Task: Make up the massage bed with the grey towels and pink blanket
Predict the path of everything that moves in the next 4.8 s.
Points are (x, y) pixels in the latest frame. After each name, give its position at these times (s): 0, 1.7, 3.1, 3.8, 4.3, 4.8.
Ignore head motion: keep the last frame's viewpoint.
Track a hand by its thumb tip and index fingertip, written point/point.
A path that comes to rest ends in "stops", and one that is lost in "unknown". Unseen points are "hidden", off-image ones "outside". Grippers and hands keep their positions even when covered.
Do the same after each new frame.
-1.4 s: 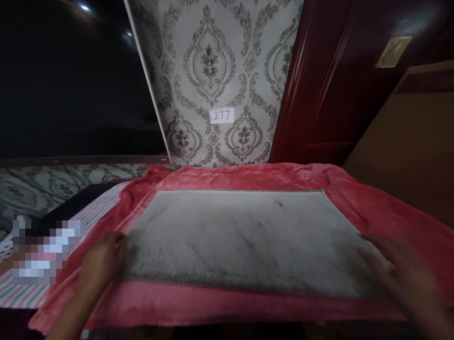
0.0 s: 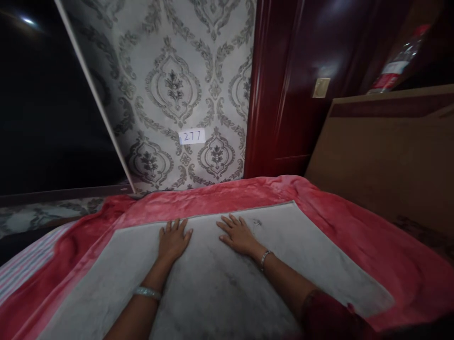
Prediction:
left hand: (190, 230)/(185, 220) (161, 232)/(160, 225) (123, 236)/(125, 235) (95, 292)/(101, 272) outside/(80, 333) outside
right hand: (219, 238)/(216, 224) (283, 207)/(277, 204) (268, 220)/(267, 213) (269, 219)/(266, 213) outside/(148, 320) (147, 271)/(139, 259)

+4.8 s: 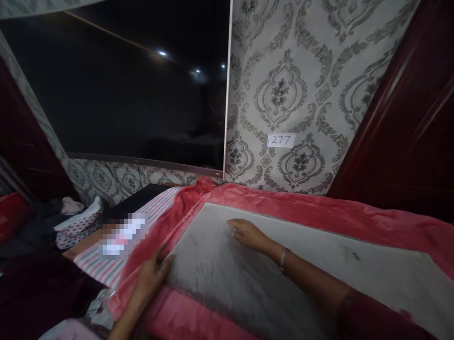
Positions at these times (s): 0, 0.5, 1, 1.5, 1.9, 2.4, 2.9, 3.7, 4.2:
grey towel: (291, 272) (291, 272) (254, 266) (310, 284) (349, 302) (353, 298) (371, 298) stops
right hand: (232, 235)/(225, 224) (218, 209)/(216, 204) (209, 201)/(212, 203) (267, 190)/(266, 191) (292, 217)/(288, 221) (301, 221)/(301, 218) (297, 226)/(301, 207) (264, 231)/(257, 218) (266, 238)/(260, 223)

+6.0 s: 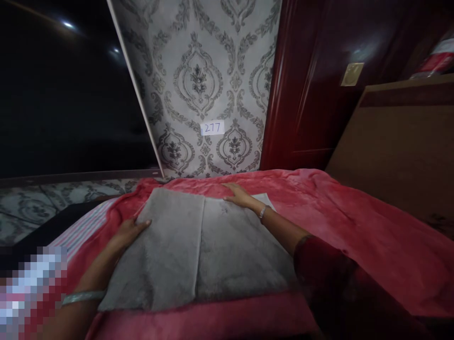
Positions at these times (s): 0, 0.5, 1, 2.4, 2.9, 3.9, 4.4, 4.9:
grey towel: (207, 247) (208, 248) (208, 248) (180, 246) (181, 257) (175, 254) (169, 254) (209, 188)
right hand: (224, 199)/(220, 186) (256, 239)/(251, 223) (282, 236)/(277, 223) (141, 284)/(140, 281) (215, 227)/(214, 222) (203, 254)/(210, 235) (200, 257)/(204, 226) (250, 170)/(243, 162)

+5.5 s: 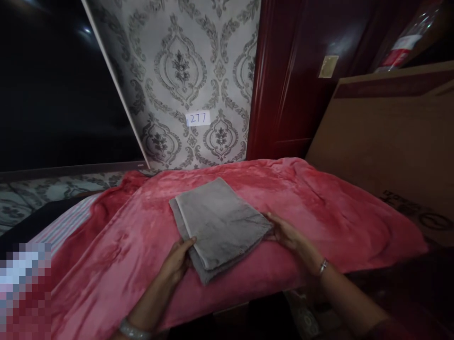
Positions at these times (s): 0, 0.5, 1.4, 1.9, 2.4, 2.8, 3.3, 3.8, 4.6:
grey towel: (217, 225) (218, 228) (213, 239) stops
left hand: (200, 238)/(199, 234) (197, 242)/(191, 229) (184, 200)/(180, 202) (179, 201)/(178, 206) (182, 202)/(178, 197) (202, 211)/(197, 201) (201, 210)/(196, 199) (215, 242)/(215, 221) (186, 241)/(182, 234)
right hand: (264, 216)/(258, 218) (259, 234)/(261, 224) (231, 196)/(232, 194) (226, 198)/(229, 190) (219, 198)/(220, 184) (206, 206)/(205, 196) (206, 243)/(202, 222) (240, 250)/(233, 231) (253, 248)/(246, 240)

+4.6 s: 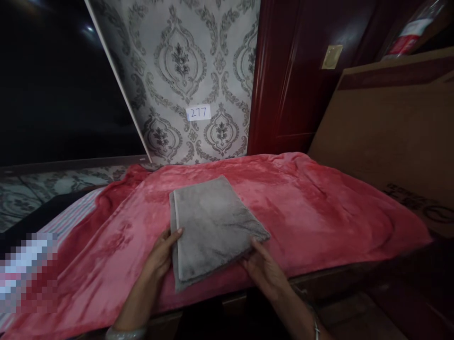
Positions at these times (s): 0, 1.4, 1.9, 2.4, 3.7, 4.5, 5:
grey towel: (213, 227) (232, 219) (199, 222) (201, 226) stops
left hand: (186, 230)/(183, 224) (187, 202)/(192, 198) (164, 229)/(164, 226) (154, 224)/(143, 212) (189, 211)/(183, 200) (193, 257)/(197, 237) (186, 248)/(191, 230)
right hand: (251, 237)/(245, 230) (277, 200)/(273, 193) (237, 214)/(237, 202) unknown

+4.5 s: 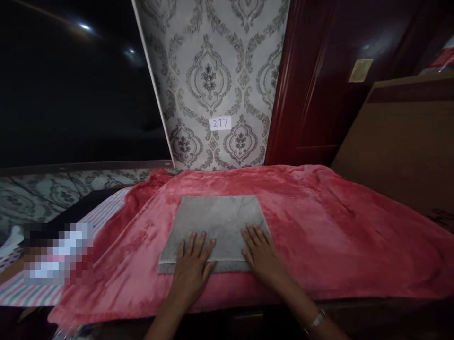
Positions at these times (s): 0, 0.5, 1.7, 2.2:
left hand: (210, 262)/(215, 243) (204, 252)/(209, 234) (211, 207)/(206, 199) (179, 232)/(174, 222)
right hand: (245, 251)/(242, 232) (222, 257)/(214, 237) (228, 205)/(233, 197) (259, 229)/(258, 213)

